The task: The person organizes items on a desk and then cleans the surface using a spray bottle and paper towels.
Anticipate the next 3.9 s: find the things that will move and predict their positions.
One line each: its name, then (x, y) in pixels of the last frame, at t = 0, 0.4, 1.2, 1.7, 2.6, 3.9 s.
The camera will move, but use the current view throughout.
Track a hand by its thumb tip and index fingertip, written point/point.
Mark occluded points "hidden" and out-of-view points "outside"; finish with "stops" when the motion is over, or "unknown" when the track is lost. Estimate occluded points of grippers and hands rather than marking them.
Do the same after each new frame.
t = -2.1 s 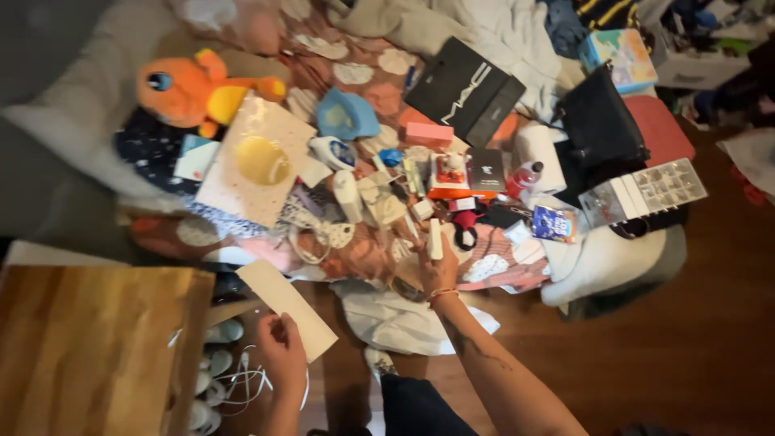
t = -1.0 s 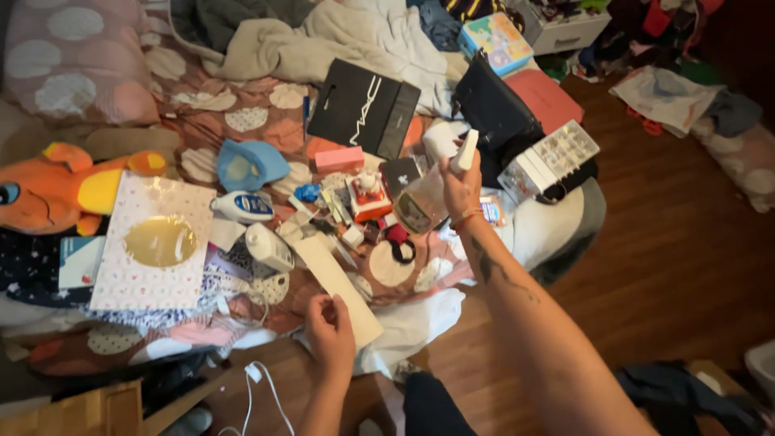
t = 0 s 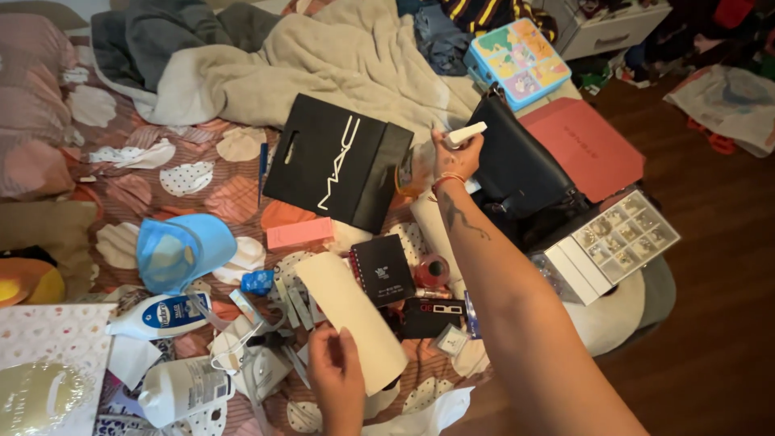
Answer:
clear spray bottle with white nozzle: (423, 168) (417, 171) (406, 179) (406, 179) hidden hidden
white paper towel sheet: (351, 321) (342, 306) (321, 282) outside outside outside
left hand: (347, 333)/(344, 336) (341, 320)/(337, 321) (318, 293)/(314, 296) outside outside outside
right hand: (434, 131)/(461, 133) (421, 149)/(446, 142) (404, 178)/(431, 165) (291, 398)/(259, 418) outside outside

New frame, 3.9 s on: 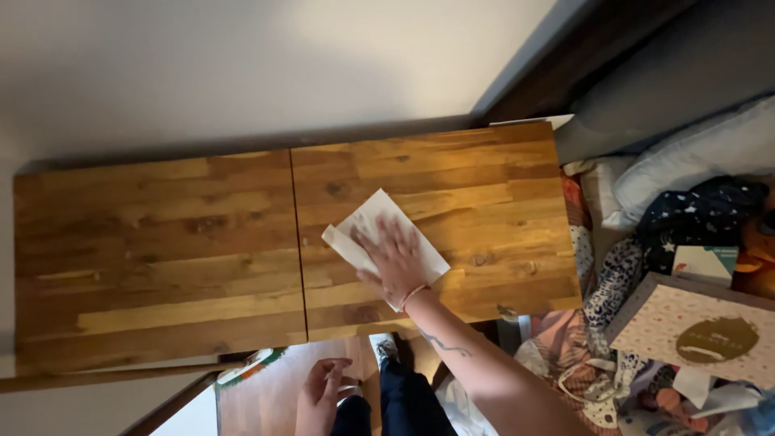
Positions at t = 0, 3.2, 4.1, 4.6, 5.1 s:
white paper towel sheet: (385, 240) (353, 227) (557, 227) (338, 259) (355, 167)
right hand: (358, 271)/(358, 231) (326, 248)/(330, 209) (537, 225)/(559, 210) (331, 270)/(336, 240) (333, 178)/(347, 149)

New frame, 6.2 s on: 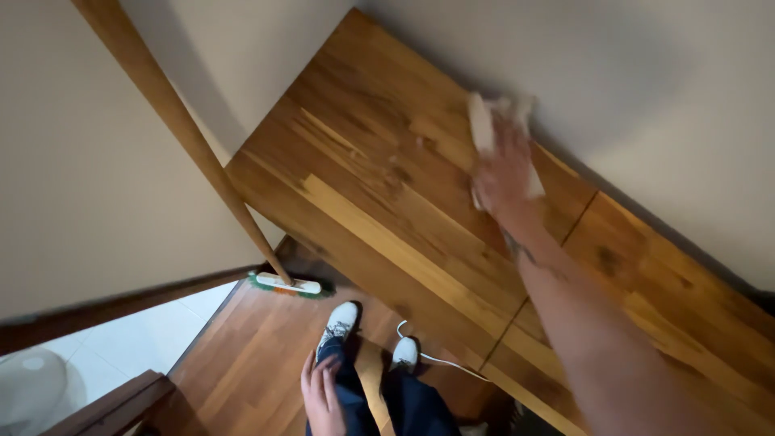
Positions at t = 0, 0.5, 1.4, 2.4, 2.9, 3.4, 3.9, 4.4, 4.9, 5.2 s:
white paper towel sheet: (504, 143) (360, 226) (334, 56) (336, 242) (342, 227) (160, 382) outside outside outside outside
wooden-handled broom with green bristles: (200, 151) (200, 151) (200, 151) (216, 140) (210, 284) outside outside outside outside outside
left hand: (323, 371)/(330, 359) (272, 248)/(254, 226) (281, 243)/(252, 228) (233, 208)/(219, 204) (240, 317)/(227, 314) outside outside outside outside outside
right hand: (477, 153)/(493, 122) (361, 254)/(336, 214) (311, 83)/(309, 34) (315, 268)/(312, 230) (340, 243)/(343, 227) (169, 408)/(174, 375) outside outside outside outside

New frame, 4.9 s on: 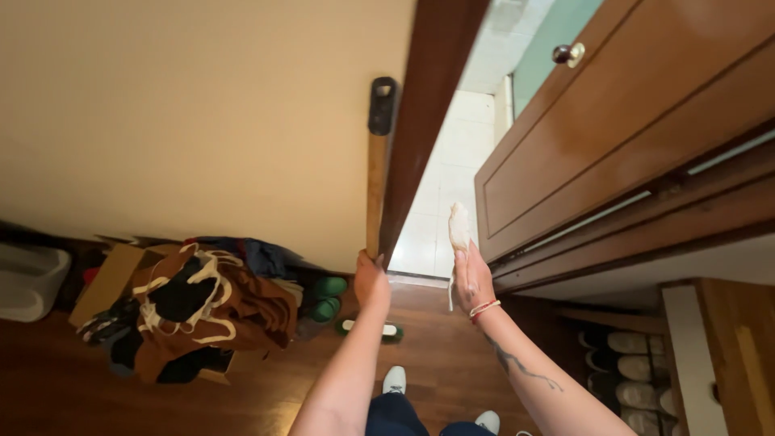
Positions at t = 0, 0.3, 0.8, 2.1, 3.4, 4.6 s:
white paper towel sheet: (459, 239) (488, 247) (701, 394) (769, 348) outside outside
wooden-handled broom with green bristles: (374, 230) (356, 254) (356, 254) hidden hidden hidden
left hand: (381, 254)/(369, 254) (369, 280)/(347, 272) (506, 342)/(494, 341) (768, 232)/(774, 220) outside (758, 294)/outside
right hand: (460, 251)/(458, 233) (490, 262)/(492, 240) (702, 394)/(705, 393) (739, 344)/(771, 342) outside outside

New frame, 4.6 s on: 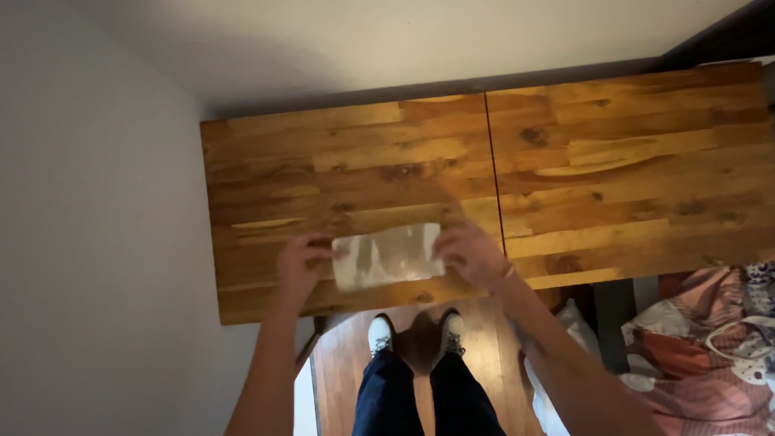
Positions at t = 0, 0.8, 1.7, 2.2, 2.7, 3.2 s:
white paper towel sheet: (387, 256) (360, 216) (328, 135) (235, 162) (232, 272) (463, 225)
left hand: (322, 258)/(332, 247) (269, 313)/(240, 303) (251, 329)/(222, 319) (245, 336)/(226, 320) (250, 356)/(215, 325) (291, 328)/(258, 306)
right hand: (444, 249)/(433, 252) (325, 214)/(367, 187) (307, 141)/(307, 107) (215, 184)/(207, 152) (229, 308)/(211, 277) (449, 241)/(441, 206)

